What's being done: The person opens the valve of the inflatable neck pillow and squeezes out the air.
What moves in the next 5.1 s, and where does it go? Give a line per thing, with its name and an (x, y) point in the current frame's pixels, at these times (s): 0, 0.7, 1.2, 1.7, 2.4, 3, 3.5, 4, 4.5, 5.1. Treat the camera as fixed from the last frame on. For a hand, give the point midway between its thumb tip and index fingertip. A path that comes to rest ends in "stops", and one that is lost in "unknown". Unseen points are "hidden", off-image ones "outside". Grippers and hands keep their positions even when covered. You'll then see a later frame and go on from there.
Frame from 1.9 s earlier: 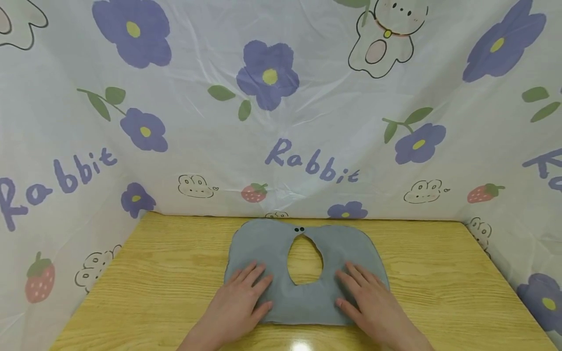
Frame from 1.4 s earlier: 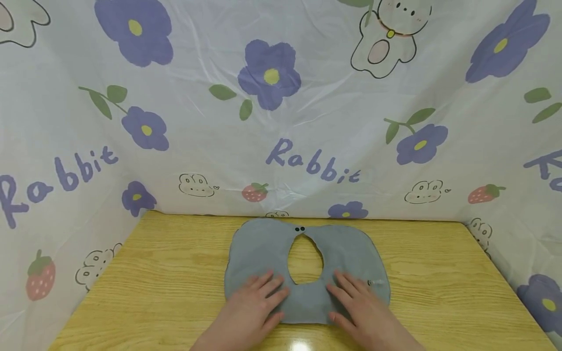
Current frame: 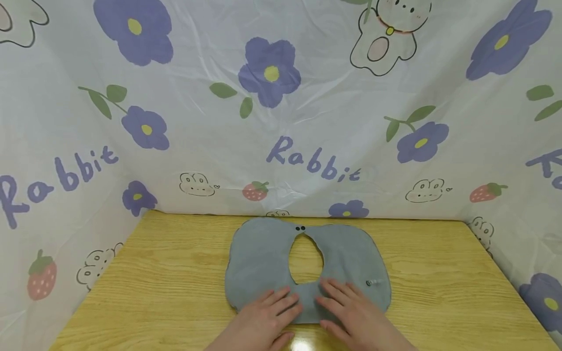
left hand: (292, 317) (289, 321) (283, 262) (275, 227) (270, 231) (268, 232) (265, 236) (266, 240) (265, 240) (268, 247)
right hand: (308, 307) (308, 312) (315, 268) (324, 227) (321, 234) (324, 233) (327, 240) (327, 242) (327, 242) (328, 250)

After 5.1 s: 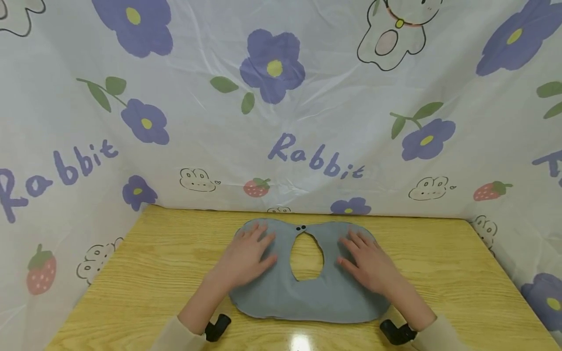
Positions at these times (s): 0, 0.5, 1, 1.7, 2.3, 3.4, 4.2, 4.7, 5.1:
left hand: (269, 244) (269, 250) (268, 251) (270, 263) (270, 268) (272, 283) (274, 285) (280, 297) unknown
right hand: (330, 248) (331, 252) (331, 254) (331, 261) unknown

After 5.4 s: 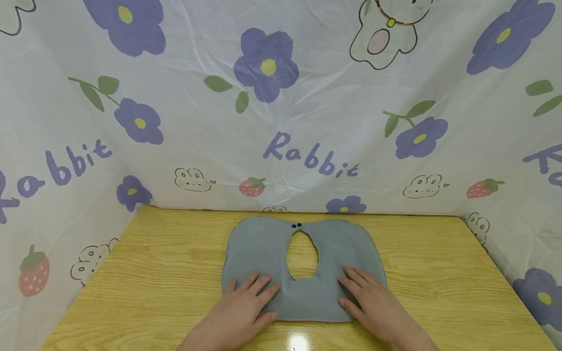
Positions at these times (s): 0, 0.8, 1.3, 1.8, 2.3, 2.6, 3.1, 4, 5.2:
left hand: (273, 298) (280, 308) (282, 313) (282, 312) (293, 319) (291, 323) (290, 320) (275, 231) (274, 233)
right hand: (329, 287) (316, 298) (315, 303) (314, 300) (300, 313) (299, 317) (301, 313) (318, 231) (316, 237)

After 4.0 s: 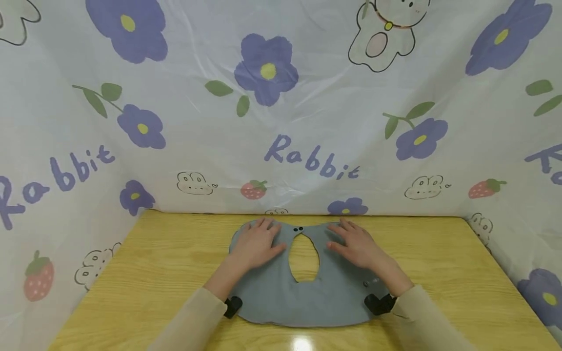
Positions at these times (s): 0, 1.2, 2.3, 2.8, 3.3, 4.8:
left hand: (277, 234) (276, 236) (272, 248) (271, 248) (270, 261) (273, 277)
right hand: (319, 233) (318, 239) (322, 252) (322, 252) (324, 255) (326, 269)

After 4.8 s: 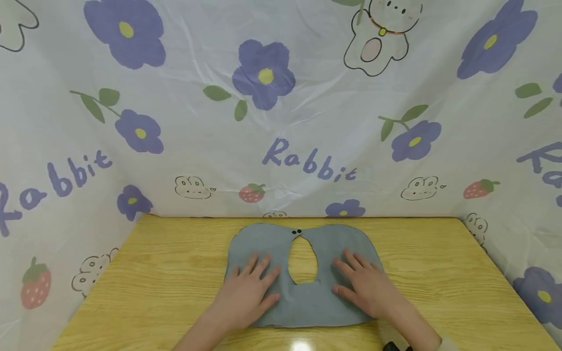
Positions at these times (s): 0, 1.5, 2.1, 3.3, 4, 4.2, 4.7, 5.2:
left hand: (273, 279) (277, 302) (286, 319) (282, 244) (281, 240) (282, 241) (282, 242) (272, 234)
right hand: (325, 271) (318, 286) (302, 315) (313, 241) (305, 242) (305, 243) (305, 243) (319, 240)

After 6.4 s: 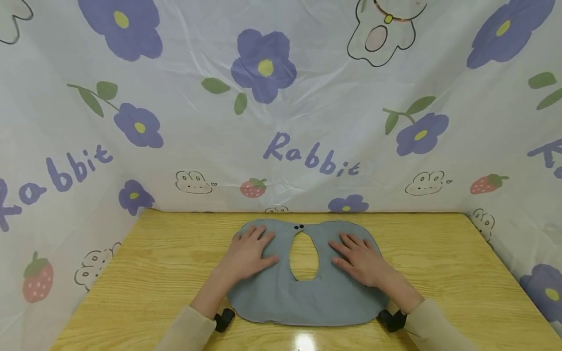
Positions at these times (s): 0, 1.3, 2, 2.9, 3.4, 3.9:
left hand: (269, 243) (269, 250) (270, 257) (265, 254) (257, 266) (256, 270)

